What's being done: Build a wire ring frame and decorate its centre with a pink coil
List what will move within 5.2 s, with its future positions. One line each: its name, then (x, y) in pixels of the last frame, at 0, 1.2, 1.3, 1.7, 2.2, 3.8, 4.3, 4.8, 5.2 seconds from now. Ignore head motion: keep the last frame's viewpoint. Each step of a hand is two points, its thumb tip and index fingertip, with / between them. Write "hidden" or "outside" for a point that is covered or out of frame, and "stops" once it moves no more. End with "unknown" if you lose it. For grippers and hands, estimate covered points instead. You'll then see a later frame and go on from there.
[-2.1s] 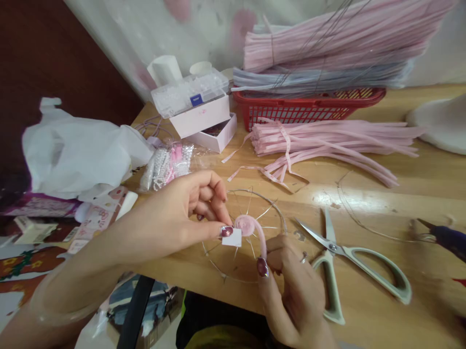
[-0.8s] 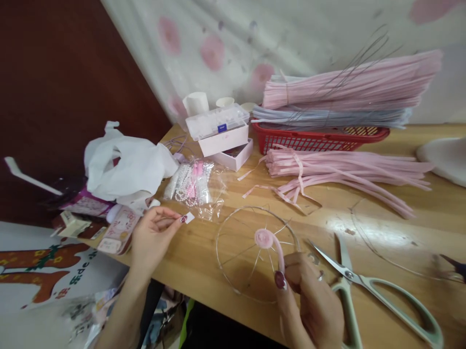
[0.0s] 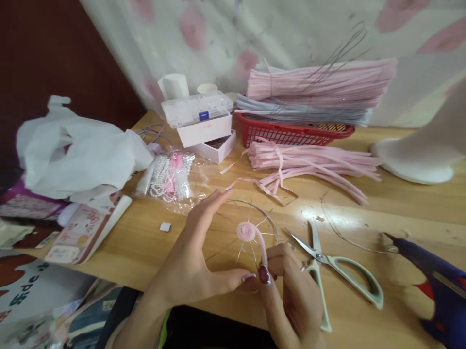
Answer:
wire ring frame with spokes: (240, 242) (239, 252) (239, 251) (240, 245) (240, 245) (240, 235) stops
coiled pink pipe cleaner: (248, 232) (247, 236) (247, 235) (246, 231) (248, 234) (248, 217) (250, 221) stops
left hand: (248, 272)/(231, 196) (235, 264)/(237, 207) (234, 263)/(238, 209) (228, 253)/(241, 220) (221, 250)/(244, 231) unknown
right hand: (264, 274)/(263, 288) (303, 236)/(301, 240) (304, 232)/(300, 235) (298, 222)/(303, 233) (302, 219)/(306, 229) (298, 232)/(299, 237) (309, 248)/(311, 250) (313, 258)/(314, 261) (307, 257)/(310, 258)

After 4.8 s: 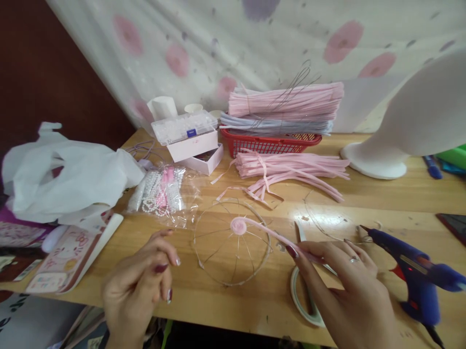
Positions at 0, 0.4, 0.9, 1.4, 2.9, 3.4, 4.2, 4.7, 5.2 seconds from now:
left hand: (166, 255)/(167, 294) (192, 253)/(194, 265) (193, 245)/(202, 243) (197, 244)/(205, 238) (200, 238)/(211, 236) (207, 235)/(217, 233) (241, 252)/(229, 208) (240, 251)/(227, 210) (240, 266)/(213, 213)
right hand: (297, 253)/(298, 256) (292, 253)/(294, 254) (288, 253)/(292, 256) (284, 252)/(288, 254) (285, 253)/(283, 237) unknown

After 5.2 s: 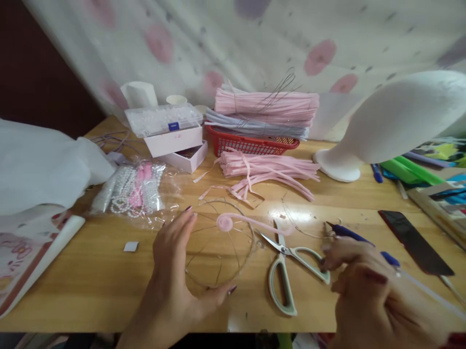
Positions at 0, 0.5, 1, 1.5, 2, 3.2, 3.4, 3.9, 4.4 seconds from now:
wire ring frame with spokes: (218, 243) (209, 227) (232, 253) (231, 255) (230, 257) (225, 243) (224, 239) (229, 235) (258, 255)
coiled pink pipe cleaner: (226, 223) (199, 173) (219, 225) (226, 229) (223, 228) (222, 230) (220, 225) (222, 219) (243, 236)
left hand: (223, 267)/(197, 214) (182, 228)/(178, 196) (189, 240)/(220, 226) (196, 233)/(221, 225) (197, 236)/(214, 220) (178, 279)/(184, 208) (145, 270)/(187, 208) (155, 253)/(202, 211) (157, 257)/(218, 222)
right hand: (364, 266)/(346, 304) (337, 266)/(319, 265) (300, 260)/(271, 234) (304, 263)/(282, 304) (295, 249)/(286, 302) (273, 247)/(264, 295) (271, 251)/(266, 300) (314, 249)/(273, 253) (319, 240)/(251, 224)

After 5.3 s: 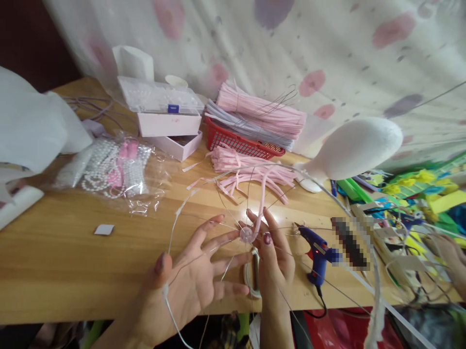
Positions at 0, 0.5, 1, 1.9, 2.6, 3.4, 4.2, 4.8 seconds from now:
wire ring frame with spokes: (258, 248) (263, 248) (259, 256) (280, 277) (280, 258) (246, 256) (240, 252) (242, 252)
coiled pink pipe cleaner: (248, 233) (249, 234) (247, 237) (259, 248) (260, 229) (238, 233) (231, 231) (232, 227)
left hand: (185, 250)/(217, 209) (195, 254)/(225, 212) (229, 205)/(230, 203) (230, 226)/(228, 226) (234, 272)/(241, 267) (227, 232)/(230, 223) (243, 226)/(232, 225) (230, 217)/(231, 240)
right hand: (264, 234)/(266, 212) (260, 230)/(251, 222) (253, 233)/(242, 226) (267, 242)/(258, 227) (272, 229)/(271, 218) (252, 231)/(251, 218) (241, 234)/(238, 221) (243, 229)/(237, 218)

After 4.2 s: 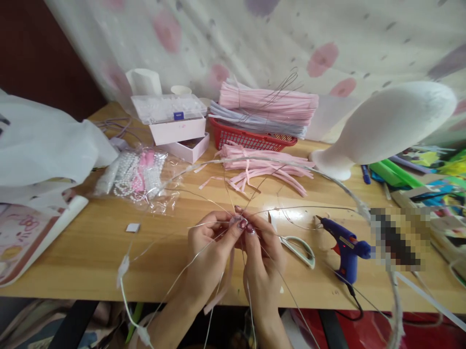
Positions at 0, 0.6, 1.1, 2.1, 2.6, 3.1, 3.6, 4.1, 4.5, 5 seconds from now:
wire ring frame with spokes: (249, 244) (251, 244) (251, 245) (271, 238) (272, 239) (266, 238) (242, 242) (243, 247) (242, 247) (239, 251)
coiled pink pipe cleaner: (239, 224) (240, 220) (239, 225) (254, 215) (255, 215) (248, 216) (235, 220) (234, 221) (231, 222) (229, 226)
left hand: (250, 219)/(240, 219) (235, 210)/(239, 233) (252, 225)/(245, 229) (191, 240)/(191, 241) (160, 234)/(158, 247) unknown
right hand: (249, 227)/(245, 215) (250, 222)/(245, 211) (251, 225)/(246, 216) (266, 214)/(260, 207) (266, 212)/(261, 208) (259, 213)/(254, 211) (246, 221)/(239, 211) (244, 226)/(237, 213) (242, 225)/(232, 212) (241, 227)/(233, 218)

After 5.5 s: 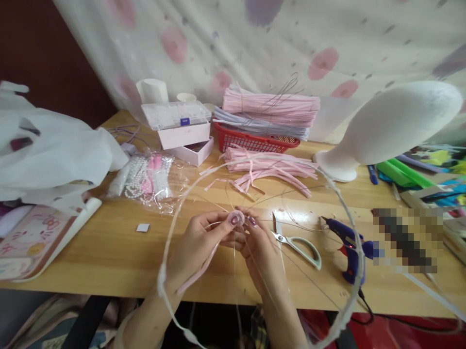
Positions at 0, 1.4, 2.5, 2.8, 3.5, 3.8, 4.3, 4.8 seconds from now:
wire ring frame with spokes: (252, 244) (247, 253) (257, 257) (255, 253) (259, 260) (265, 258) (269, 247) (275, 245)
coiled pink pipe cleaner: (237, 219) (243, 233) (250, 228) (247, 224) (251, 232) (254, 228) (253, 217) (255, 216)
left hand: (244, 218)/(244, 221) (246, 227)/(243, 227) (256, 223)/(247, 224) (253, 220)/(247, 220) (244, 201)/(264, 199) (243, 204)/(243, 217) (238, 222)/(244, 219) (247, 231)/(254, 232)
right hand: (246, 217)/(237, 212) (269, 234)/(268, 256) (253, 236)/(251, 224) (249, 228)/(248, 220) (251, 231)/(246, 227) (259, 227)/(253, 224) (258, 217)/(256, 212) (266, 212)/(265, 206)

